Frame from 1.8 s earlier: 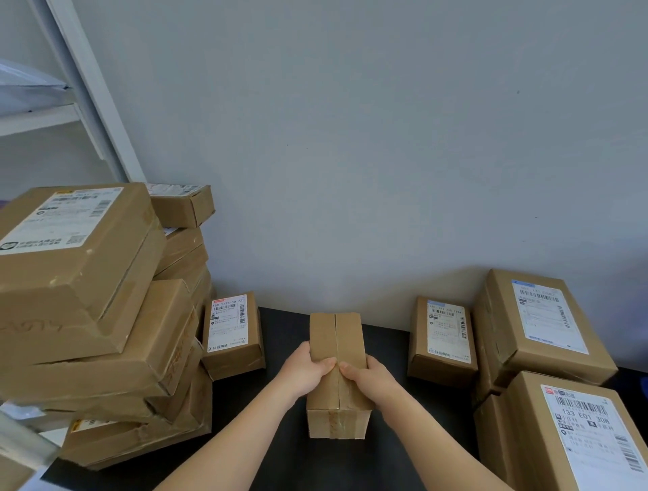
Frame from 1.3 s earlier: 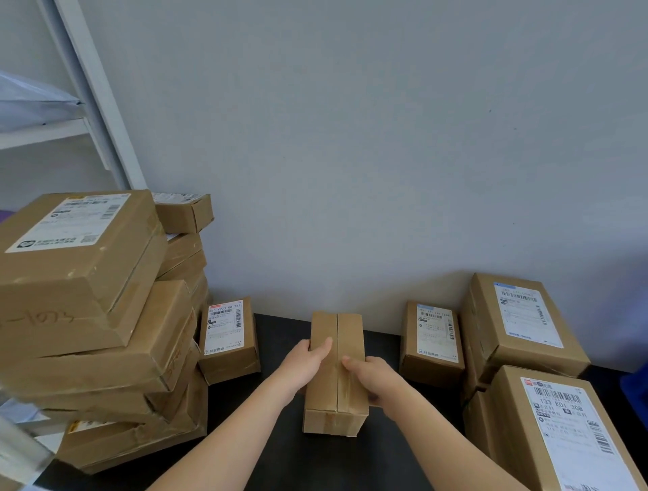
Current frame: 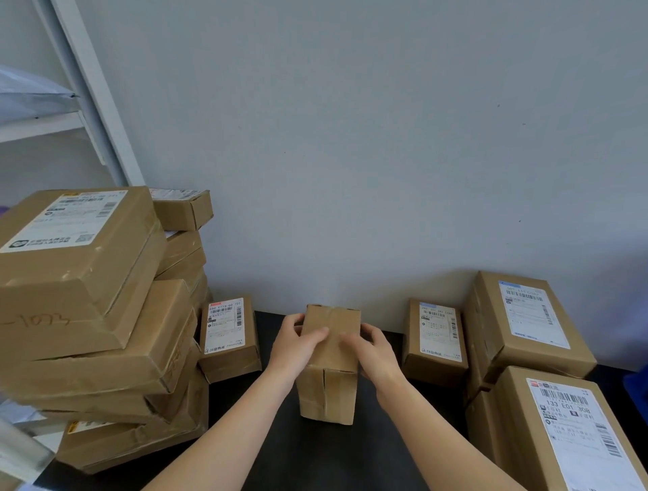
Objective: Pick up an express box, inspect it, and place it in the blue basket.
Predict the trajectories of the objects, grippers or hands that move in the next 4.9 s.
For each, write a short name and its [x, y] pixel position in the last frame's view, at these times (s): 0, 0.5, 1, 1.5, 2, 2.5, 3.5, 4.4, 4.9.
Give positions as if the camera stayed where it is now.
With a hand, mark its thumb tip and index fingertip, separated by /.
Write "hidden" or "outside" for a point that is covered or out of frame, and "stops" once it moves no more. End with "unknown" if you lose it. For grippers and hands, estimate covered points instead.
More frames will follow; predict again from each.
small cardboard box with red-logo shipping label: [330, 362] [328, 363] [328, 363] [328, 363] [330, 363] [334, 346] [339, 353] [344, 352] [344, 352]
left hand: [327, 324]/[308, 314] [327, 331]/[309, 324] [327, 331]/[310, 326] [323, 330]/[308, 329] [292, 399]/[303, 376] [316, 374]/[316, 358] [324, 305]/[329, 323] [340, 327]/[317, 314] [340, 329]/[316, 293]
right hand: [340, 331]/[357, 322] [336, 335]/[353, 328] [335, 337]/[353, 329] [336, 333]/[352, 324] [368, 398]/[366, 369] [341, 387]/[356, 358] [349, 335]/[363, 313] [349, 327]/[363, 310] [347, 326]/[358, 314]

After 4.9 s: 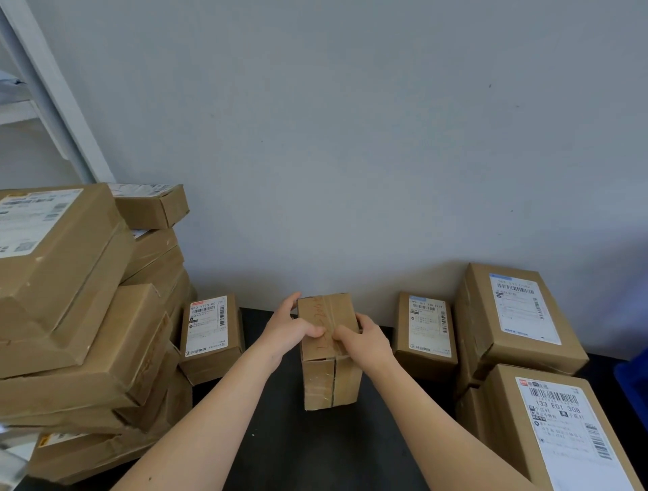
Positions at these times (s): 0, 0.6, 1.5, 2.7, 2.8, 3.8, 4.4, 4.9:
small cardboard box with red-logo shipping label: [330, 351] [326, 355] [320, 365] [322, 306] [323, 302] outside hidden outside
left hand: [324, 328]/[301, 290] [316, 324]/[303, 300] [273, 331]/[277, 324] [315, 306]/[293, 304] [314, 299]/[295, 290] outside/[628, 227] outside outside
right hand: [332, 326]/[344, 312] [332, 329]/[342, 314] [292, 341]/[318, 287] [351, 321]/[380, 305] [357, 319]/[380, 305] outside unknown

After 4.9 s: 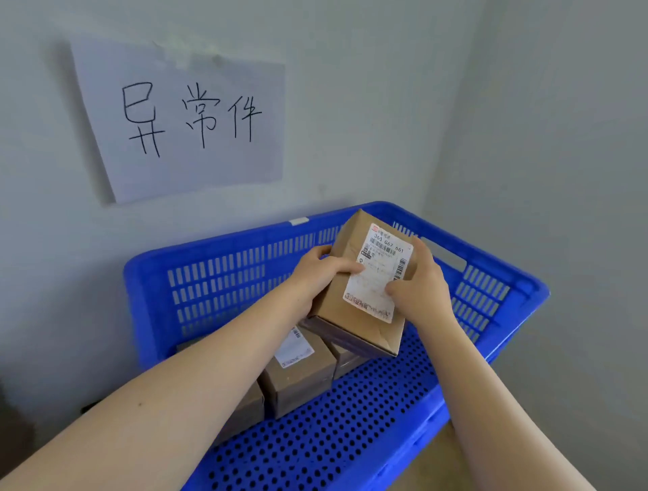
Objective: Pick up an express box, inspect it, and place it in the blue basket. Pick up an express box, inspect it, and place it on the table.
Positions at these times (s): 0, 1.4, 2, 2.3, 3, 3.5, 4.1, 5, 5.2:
small cardboard box with red-logo shipping label: [364, 281] [438, 357] [429, 363] [429, 363] hidden hidden hidden hidden hidden
left hand: [363, 266]/[343, 251] [428, 333]/[427, 332] [376, 310]/[373, 309] [326, 287]/[325, 281] outside unknown
right hand: [393, 284]/[406, 237] [424, 311]/[416, 306] [403, 305]/[396, 306] [348, 307]/[341, 307] outside unknown

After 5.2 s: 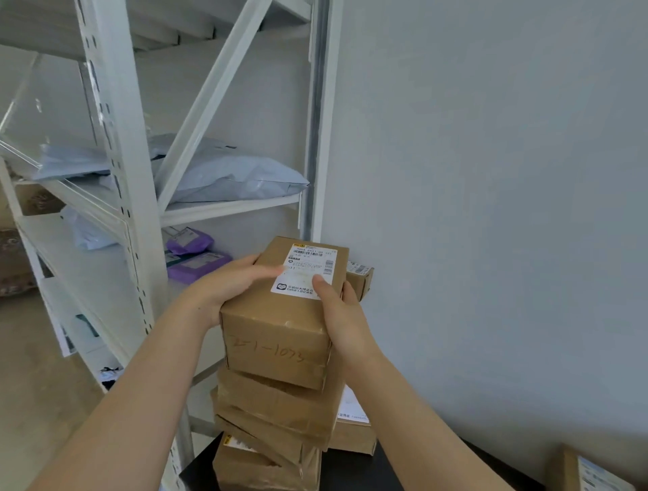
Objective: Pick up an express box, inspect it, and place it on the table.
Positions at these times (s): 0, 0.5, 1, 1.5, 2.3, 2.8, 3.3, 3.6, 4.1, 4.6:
larger cardboard box with yellow-logo shipping label: [287, 309] [413, 295] [496, 440] outside outside outside outside outside outside outside
left hand: [287, 270]/[288, 265] [403, 255]/[392, 233] [496, 415]/[466, 377] outside/[449, 472] outside/[435, 490] outside outside [437, 471]/[435, 480] [461, 470]/[437, 447] outside/[443, 467]
right hand: [311, 275]/[325, 268] [437, 287]/[446, 267] [519, 438]/[546, 420] outside outside outside outside outside outside outside

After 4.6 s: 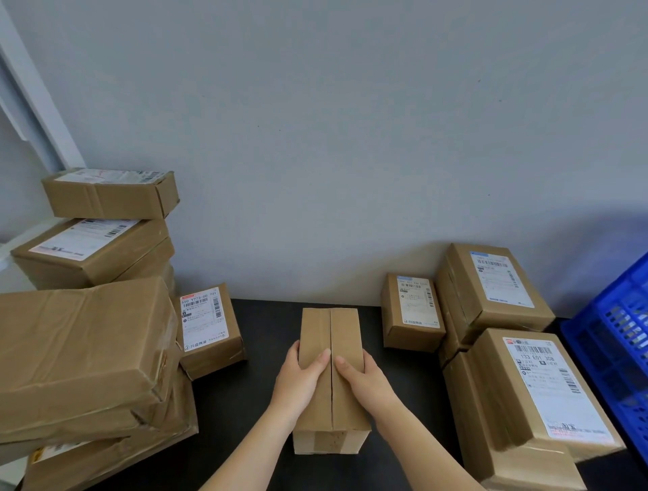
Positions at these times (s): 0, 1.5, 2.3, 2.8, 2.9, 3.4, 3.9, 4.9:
left hand: [328, 347]/[302, 338] [301, 344]/[306, 353] [322, 342]/[288, 338] [328, 351]/[295, 341] [328, 351]/[295, 341] [328, 351]/[299, 341] [312, 335]/[297, 340] [299, 336]/[287, 332]
right hand: [332, 354]/[356, 345] [336, 352]/[355, 343] [335, 338]/[367, 332] [339, 357]/[366, 342] [339, 358]/[365, 343] [340, 359]/[364, 344] [342, 359]/[363, 343] [369, 363]/[368, 344]

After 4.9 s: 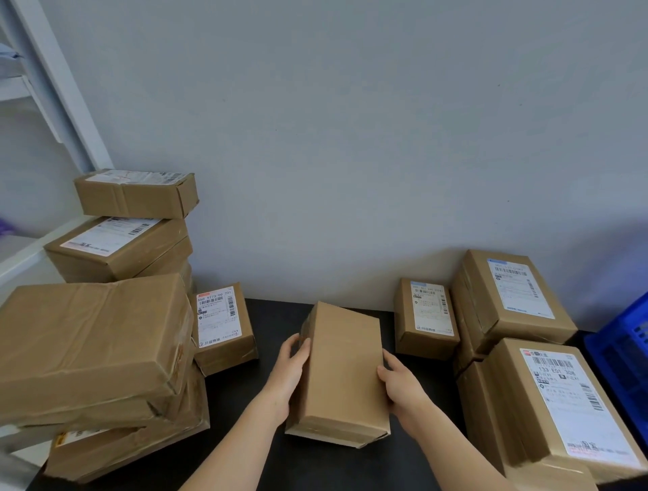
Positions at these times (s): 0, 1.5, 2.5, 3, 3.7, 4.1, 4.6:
larger cardboard box with yellow-logo shipping label: [340, 374] [346, 373] [352, 341] [346, 352] [343, 352] [342, 352] [338, 338]
left hand: [310, 338]/[298, 333] [345, 340]/[324, 326] [321, 284]/[323, 300] [343, 315]/[311, 311] [338, 316]/[315, 312] [291, 340]/[304, 341] [306, 333]/[304, 340]
right hand: [380, 368]/[380, 348] [349, 347]/[367, 343] [391, 295]/[384, 309] [360, 321]/[379, 318] [351, 325]/[369, 320] [384, 361]/[381, 346] [354, 364]/[370, 341]

